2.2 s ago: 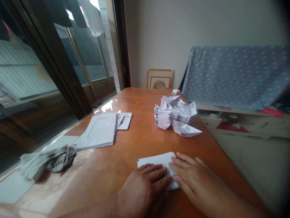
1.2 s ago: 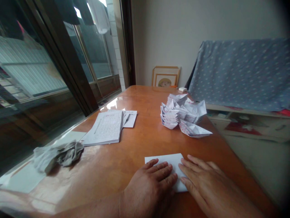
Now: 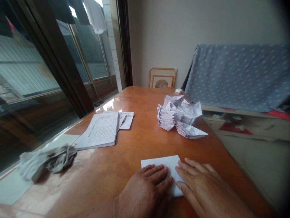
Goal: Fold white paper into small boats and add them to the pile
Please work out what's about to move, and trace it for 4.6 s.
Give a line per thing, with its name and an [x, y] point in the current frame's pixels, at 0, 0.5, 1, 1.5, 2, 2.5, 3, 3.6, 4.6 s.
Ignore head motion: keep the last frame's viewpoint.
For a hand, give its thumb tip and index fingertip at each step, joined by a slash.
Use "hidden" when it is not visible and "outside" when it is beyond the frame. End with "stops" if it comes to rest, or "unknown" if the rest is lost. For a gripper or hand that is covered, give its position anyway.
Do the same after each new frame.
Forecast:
folded white paper sheet: [163, 172] [164, 171] [164, 172] [163, 172] [164, 173] [163, 173] [166, 178] [169, 179] [171, 181]
left hand: [171, 200]/[177, 184] [171, 198]/[177, 189] [170, 195]/[179, 190] [171, 195]/[178, 191] [172, 198]/[179, 191] [172, 195]/[179, 191] [164, 192]/[177, 183] [164, 193]/[173, 183] [163, 192]/[173, 182]
right hand: [182, 181]/[174, 171] [183, 182]/[175, 170] [180, 183]/[174, 168] [182, 184]/[175, 169] [183, 184]/[175, 171] [182, 184]/[174, 171] [181, 188]/[175, 169] [192, 193]/[183, 172] outside/[193, 186]

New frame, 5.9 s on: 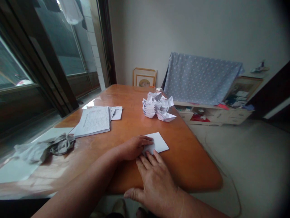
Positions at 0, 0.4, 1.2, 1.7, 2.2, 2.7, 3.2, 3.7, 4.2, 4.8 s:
folded white paper sheet: [154, 143] [155, 144] [154, 143] [153, 143] [149, 146] [148, 144] [148, 144] [148, 144] [151, 145] [154, 144]
left hand: [144, 147]/[155, 144] [146, 147]/[155, 144] [150, 153]/[155, 144] [150, 153]/[155, 143] [142, 148]/[154, 143] [141, 147]/[152, 140] [143, 147]/[152, 142] [142, 147]/[152, 141] [148, 154]/[152, 139] [148, 154]/[152, 139]
right hand: [124, 194]/[137, 157] [135, 183]/[141, 158] [170, 154]/[167, 153] [166, 151]/[168, 153] [159, 154]/[159, 157] [147, 158]/[148, 158] [143, 159]/[146, 157] [147, 158]/[148, 157] [165, 152]/[168, 152] [171, 146]/[174, 148]

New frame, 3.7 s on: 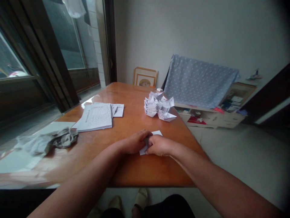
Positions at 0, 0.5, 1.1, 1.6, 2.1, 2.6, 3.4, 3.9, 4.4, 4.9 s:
folded white paper sheet: [150, 141] [153, 142] [155, 141] [156, 141] [155, 142] [155, 141] [153, 133] [153, 134] [154, 133] [157, 136]
left hand: [144, 144]/[154, 138] [149, 150]/[154, 137] [150, 150]/[154, 137] [154, 155]/[156, 137] [147, 150]/[154, 141] [145, 141]/[150, 140] [143, 139]/[152, 136] [142, 142]/[149, 142] [144, 141]/[148, 142] [149, 140]/[149, 142]
right hand: [148, 154]/[150, 153] [166, 150]/[168, 149] [171, 144]/[174, 146] [157, 127]/[157, 131] [160, 132]/[159, 132] [161, 136]/[159, 129] [161, 129]/[160, 125] [156, 133]/[155, 132] [158, 147]/[153, 138] [166, 146]/[163, 143]

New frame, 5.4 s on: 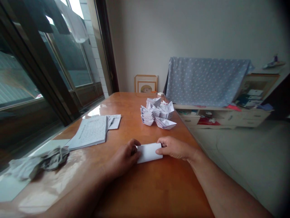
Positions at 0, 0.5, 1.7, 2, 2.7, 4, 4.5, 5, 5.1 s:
left hand: [140, 153]/[141, 148] [137, 154]/[144, 151] [143, 167]/[147, 160] [143, 167]/[147, 160] [144, 167]/[149, 160] [141, 158]/[145, 144] [140, 159]/[145, 144] [139, 161]/[144, 146] [139, 162]/[143, 147]
right hand: [157, 153]/[157, 151] [155, 150]/[157, 151] [153, 148]/[156, 150] [153, 148]/[156, 150] [153, 151]/[148, 151] [152, 200]/[149, 156] [148, 204]/[145, 160] [143, 192]/[141, 165] [143, 193]/[142, 167]

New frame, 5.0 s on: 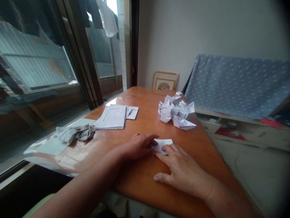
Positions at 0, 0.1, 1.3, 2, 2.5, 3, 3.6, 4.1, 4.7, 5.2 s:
folded white paper sheet: [162, 145] [161, 146] [163, 147] [157, 147] [158, 146] [156, 147] stops
left hand: [154, 152]/[160, 139] [154, 152]/[159, 139] [152, 150]/[158, 141] [148, 143]/[153, 129] [148, 145]/[154, 132] [150, 150]/[156, 136] [152, 151]/[156, 137] [153, 151]/[156, 136] [153, 152]/[157, 138] [152, 152]/[156, 140]
right hand: [157, 178]/[155, 155] [156, 179]/[156, 157] [173, 168]/[179, 163] [160, 150]/[152, 145] [158, 158]/[152, 158] [155, 152]/[159, 152] [152, 154]/[157, 152] [151, 156]/[155, 153] [157, 156]/[156, 153] [159, 157]/[161, 153]

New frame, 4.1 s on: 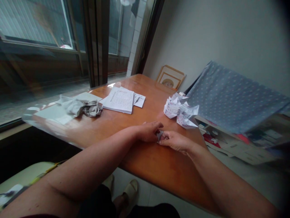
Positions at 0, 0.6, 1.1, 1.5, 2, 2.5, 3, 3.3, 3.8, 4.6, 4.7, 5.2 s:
folded white paper sheet: [160, 136] [161, 136] [161, 136] [164, 138] [167, 138] [168, 138] [170, 136] [162, 128] [154, 125] [166, 135] [169, 135] [173, 139]
left hand: [159, 140]/[163, 128] [159, 141]/[163, 129] [158, 141]/[163, 131] [157, 140]/[162, 132] [158, 140]/[162, 132] [157, 139]/[163, 131] [161, 134]/[166, 130] [160, 122]/[161, 118] [153, 116]/[148, 112] [163, 123]/[161, 123] [168, 123]/[167, 124] [173, 128]/[173, 128]
right hand: [159, 144]/[162, 142] [163, 145]/[163, 143] [164, 146]/[166, 143] [168, 146]/[171, 146] [177, 148]/[179, 148] [180, 147]/[180, 147] [177, 129]/[176, 130] [172, 131]/[171, 129] [174, 131]/[173, 129] [183, 124]/[178, 128] [185, 122]/[179, 127] [176, 133]/[180, 137]

